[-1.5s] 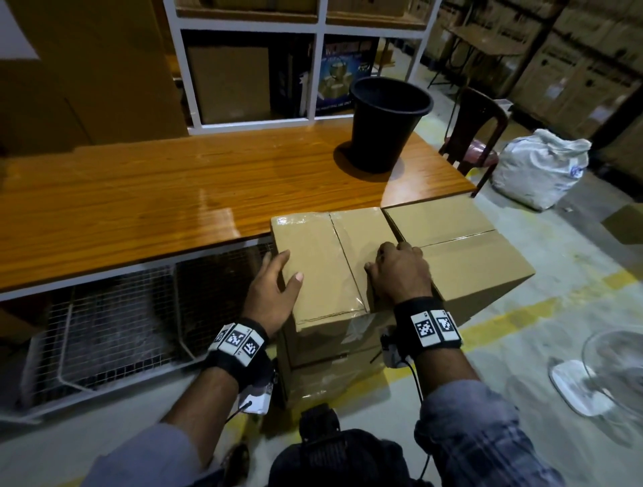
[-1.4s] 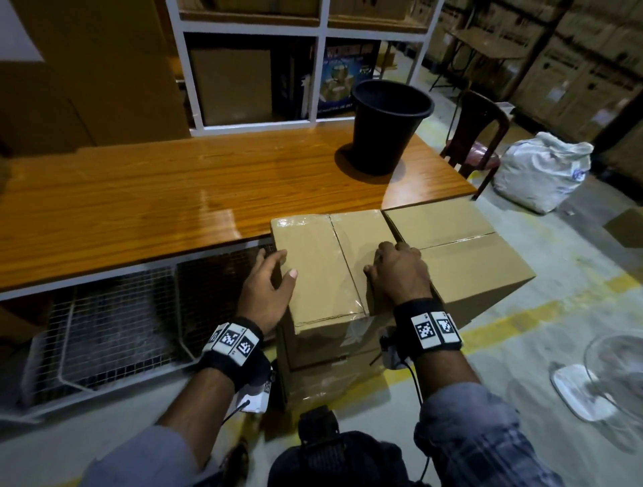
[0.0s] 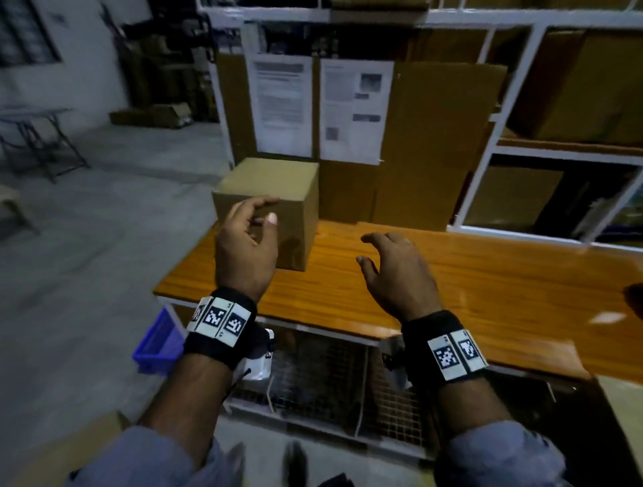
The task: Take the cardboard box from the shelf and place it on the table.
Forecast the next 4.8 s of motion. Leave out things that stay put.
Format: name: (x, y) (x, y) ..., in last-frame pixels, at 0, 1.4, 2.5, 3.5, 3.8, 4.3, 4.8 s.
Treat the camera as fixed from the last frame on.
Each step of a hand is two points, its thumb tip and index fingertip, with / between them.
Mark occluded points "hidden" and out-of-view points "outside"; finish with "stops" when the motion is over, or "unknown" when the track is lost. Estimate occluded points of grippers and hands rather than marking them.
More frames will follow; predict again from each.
brown cardboard box: (273, 209) (250, 184) (245, 182) (244, 182) (245, 184) stops
left hand: (268, 214)/(272, 196) (230, 183)/(231, 179) (223, 180)/(212, 180) (242, 217)/(206, 155) (233, 181)/(220, 183) (226, 183)/(220, 173) (227, 188)/(214, 180)
right hand: (358, 255)/(364, 235) (284, 190)/(295, 188) (274, 208)/(311, 179) (278, 203)/(306, 157) (277, 183)/(293, 190) (284, 189)/(297, 179) (270, 190)/(311, 177)

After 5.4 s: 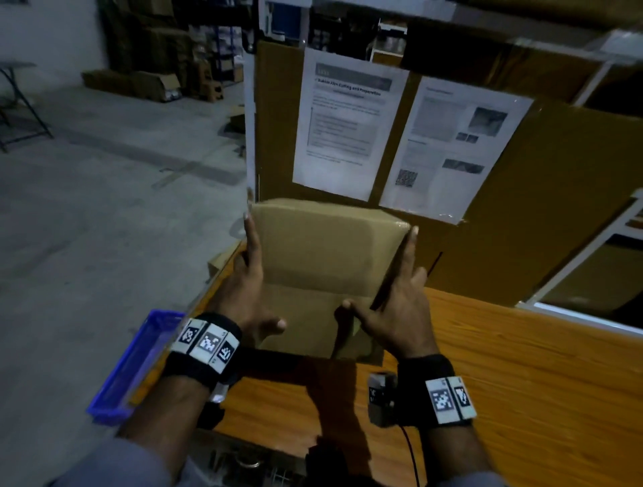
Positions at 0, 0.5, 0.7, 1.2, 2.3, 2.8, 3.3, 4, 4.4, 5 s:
brown cardboard box: (321, 279) (322, 287) (313, 280) (315, 270) (314, 262) (304, 258) (298, 254) (304, 270) (321, 291) (324, 288)
left hand: (290, 323)/(246, 219) (301, 309)/(250, 222) (292, 272)/(251, 238) (271, 265)/(267, 249) (289, 231)/(283, 204) (285, 260)/(246, 223) (252, 251)/(223, 228) (297, 301)/(235, 224) (303, 300)/(242, 230) (286, 264)/(262, 239)
right hand: (343, 304)/(419, 232) (358, 288)/(409, 254) (353, 293)/(385, 259) (350, 281)/(382, 243) (329, 281)/(387, 251) (312, 275)/(373, 227) (289, 279)/(340, 230) (333, 274)/(379, 240) (352, 309)/(412, 238) (360, 280)/(411, 251)

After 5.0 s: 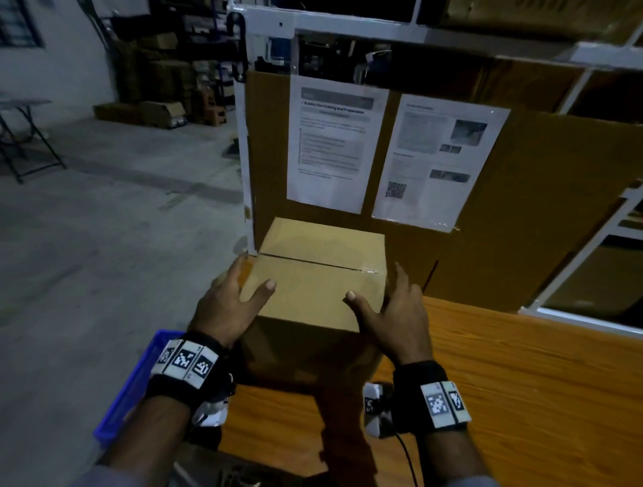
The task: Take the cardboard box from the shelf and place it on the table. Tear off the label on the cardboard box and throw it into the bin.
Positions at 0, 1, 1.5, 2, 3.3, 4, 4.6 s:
brown cardboard box: (314, 301) (321, 295) (314, 291) (313, 302) (303, 305) stops
white barcode label: hidden (321, 232) (319, 257) (319, 257) (317, 264) stops
left hand: (276, 279)/(253, 255) (284, 340)/(241, 250) (278, 290)/(249, 256) (274, 263)/(275, 232) (315, 297)/(296, 247) stops
right hand: (349, 292)/(399, 261) (348, 303)/(396, 263) (350, 300)/(377, 288) (354, 267)/(365, 255) (344, 265)/(338, 253) (341, 259)/(338, 254) (336, 252)/(338, 247)

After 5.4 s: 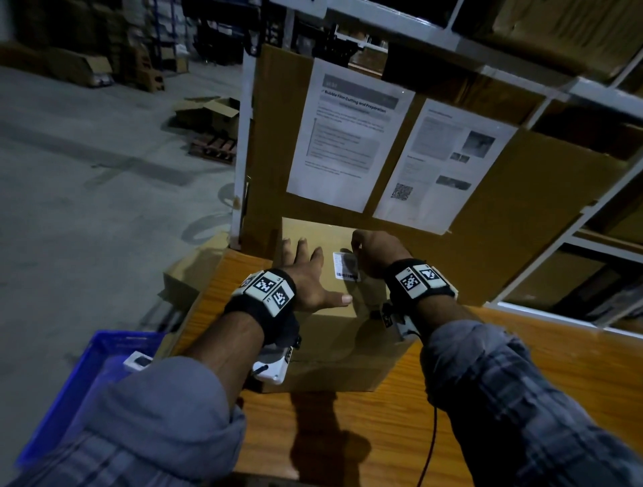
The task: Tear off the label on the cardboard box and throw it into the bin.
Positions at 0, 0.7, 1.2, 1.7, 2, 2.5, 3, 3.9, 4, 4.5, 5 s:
brown cardboard box: (330, 308) (329, 309) (328, 309) (328, 308) (328, 309) (328, 309) (337, 310) (490, 352) (506, 352) (542, 346) (604, 360)
white barcode label: (346, 266) (346, 266) (345, 266) (345, 266) (346, 264) (346, 258) (362, 259) (546, 309) (569, 310) (631, 312) outside
left hand: (349, 301)/(318, 248) (349, 300)/(316, 248) (349, 300)/(316, 247) (349, 300)/(317, 248) (348, 300)/(316, 248) (349, 300)/(316, 248) (351, 300)/(321, 249) (512, 343)/(466, 287) (526, 344)/(478, 289) (563, 342)/(520, 293) (628, 355)/(583, 307)
right hand: (359, 254)/(356, 247) (357, 257)/(360, 245) (349, 263)/(364, 237) (355, 257)/(362, 253) (360, 255)/(363, 246) (362, 257)/(371, 244) (382, 256)/(384, 260) (548, 307)/(546, 312) (568, 309)/(568, 315) (633, 319)/(631, 325) outside

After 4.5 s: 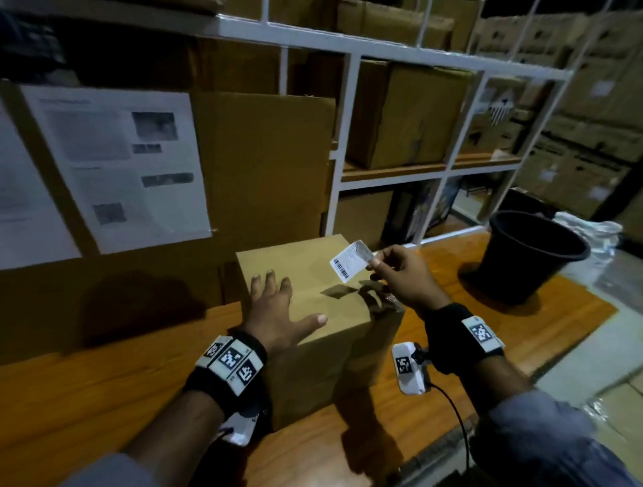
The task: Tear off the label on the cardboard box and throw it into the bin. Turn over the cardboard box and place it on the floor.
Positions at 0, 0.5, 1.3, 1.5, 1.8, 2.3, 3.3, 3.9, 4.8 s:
brown cardboard box: (313, 323) (380, 301) (419, 262) (421, 261) (419, 261) (420, 260) (418, 260) (408, 269) (332, 346)
white barcode label: (351, 261) (446, 232) (531, 225) (535, 231) (528, 230) (529, 233) hidden hidden hidden
left hand: (324, 313)/(284, 274) (390, 289)/(355, 255) (424, 253)/(390, 229) (426, 252)/(390, 228) (425, 254)/(389, 230) (427, 253)/(390, 230) (424, 251)/(389, 229) (412, 261)/(350, 242) (293, 332)/(277, 331)
right hand: (374, 257)/(377, 262) (469, 236)/(466, 247) (544, 219)/(546, 235) (543, 230)/(546, 239) (534, 234)/(543, 238) (532, 234)/(547, 244) (455, 251)/(456, 238) (444, 257)/(460, 217) (369, 333)/(383, 297)

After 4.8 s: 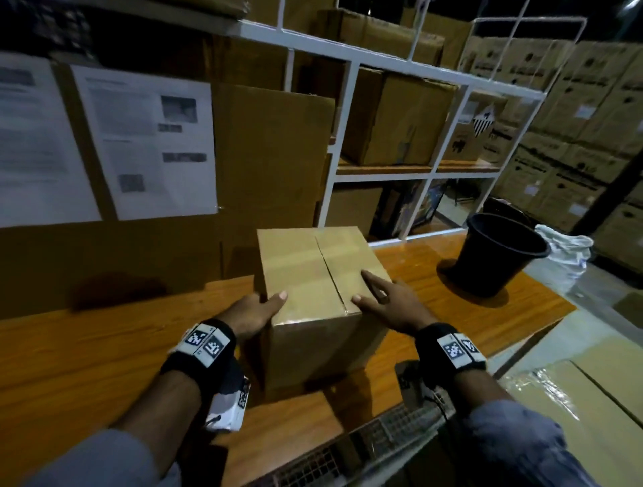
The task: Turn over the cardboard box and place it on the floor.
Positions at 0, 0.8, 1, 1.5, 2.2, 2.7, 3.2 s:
brown cardboard box: (320, 306) (330, 307) (335, 308) (431, 315) outside outside outside
left hand: (288, 290)/(273, 293) (288, 283)/(278, 257) (302, 296)/(282, 265) (376, 284)/(357, 240) (641, 276)/(617, 261) outside (642, 308)/(628, 290)
right hand: (352, 297)/(366, 271) (362, 290)/(380, 261) (369, 310)/(392, 270) (498, 328)/(542, 275) outside outside outside

